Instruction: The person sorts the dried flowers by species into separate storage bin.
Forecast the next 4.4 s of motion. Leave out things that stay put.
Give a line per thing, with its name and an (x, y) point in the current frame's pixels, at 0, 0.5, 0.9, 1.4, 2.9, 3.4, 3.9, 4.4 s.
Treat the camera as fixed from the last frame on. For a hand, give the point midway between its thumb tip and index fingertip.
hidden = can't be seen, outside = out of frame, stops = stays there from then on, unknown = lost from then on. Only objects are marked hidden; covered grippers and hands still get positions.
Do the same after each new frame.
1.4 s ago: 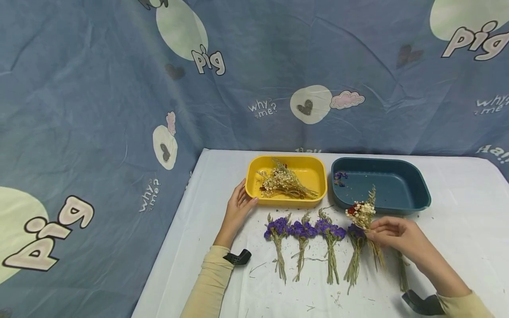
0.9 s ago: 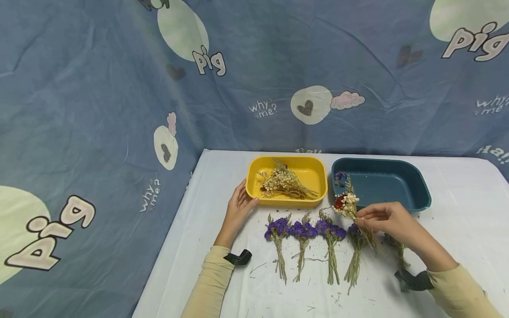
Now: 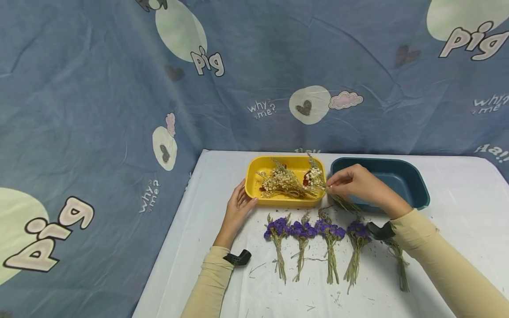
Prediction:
white and red dried flower bunch: (322, 185) (305, 180) (293, 184) (284, 186) (289, 186) stops
left hand: (244, 188) (244, 188) (244, 188) (244, 188) (244, 188) (244, 189) (237, 188) (257, 220)
right hand: (320, 188) (302, 182) (289, 185) (281, 190) (310, 176) (364, 175) (410, 183) (410, 193)

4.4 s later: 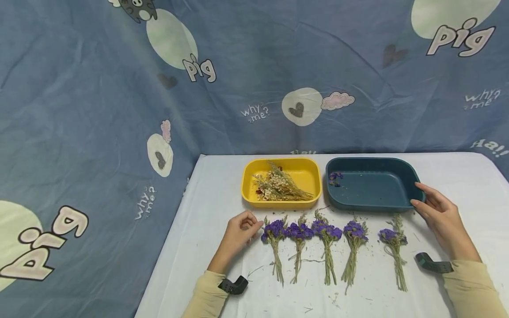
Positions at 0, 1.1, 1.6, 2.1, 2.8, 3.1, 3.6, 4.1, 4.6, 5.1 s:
purple dried flower bunch: (274, 243) (275, 239) (275, 236) (273, 234) (275, 233) (275, 230) (287, 239) (297, 234) (308, 219) (322, 203)
left hand: (254, 223) (268, 249) (266, 244) (266, 244) (267, 241) (266, 238) (276, 248) (287, 241) (296, 227) (311, 212)

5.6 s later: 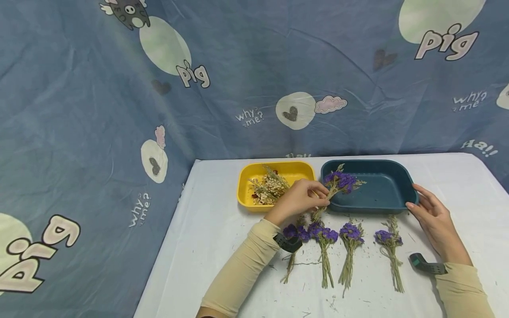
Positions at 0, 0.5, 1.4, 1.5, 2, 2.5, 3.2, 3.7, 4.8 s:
purple dried flower bunch: (332, 193) (347, 180) (351, 179) (352, 181) (355, 187) stops
left hand: (321, 199) (336, 187) (340, 183) (342, 183) (341, 192) (343, 191) (329, 188) (305, 203) (285, 252)

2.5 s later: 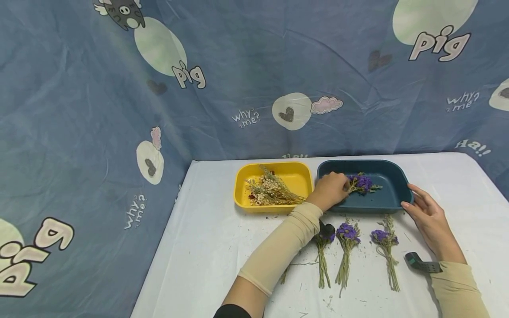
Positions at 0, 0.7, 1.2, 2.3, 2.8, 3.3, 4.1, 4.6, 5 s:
purple dried flower bunch: (292, 248) (292, 248) (292, 248) (292, 247) (293, 247) (292, 244) (292, 239) (297, 230) (302, 223)
left hand: (339, 192) (325, 188) (302, 204) (282, 252) (283, 252) (283, 251) (282, 246) (287, 236) (293, 228)

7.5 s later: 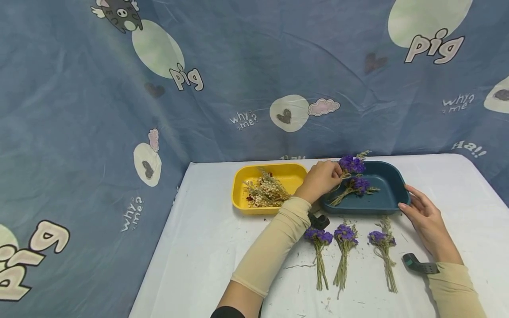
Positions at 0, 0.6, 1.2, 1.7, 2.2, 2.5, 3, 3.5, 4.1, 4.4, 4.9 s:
purple dried flower bunch: (344, 176) (346, 186) (354, 195) stops
left hand: (333, 177) (328, 185) (335, 194) (335, 190) (328, 192) (319, 203) (310, 225) (312, 250) (309, 255) (304, 251) (304, 249)

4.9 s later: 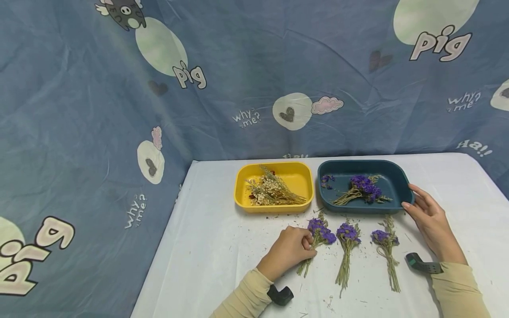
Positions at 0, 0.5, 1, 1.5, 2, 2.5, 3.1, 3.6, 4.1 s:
purple dried flower bunch: (316, 242) (316, 241) (316, 239) (316, 239) (316, 237) (315, 233) (321, 218) (328, 202) (336, 188)
left hand: (306, 248) (305, 246) (305, 246) (304, 244) (305, 243) (303, 238) (309, 224) (316, 208) (324, 194)

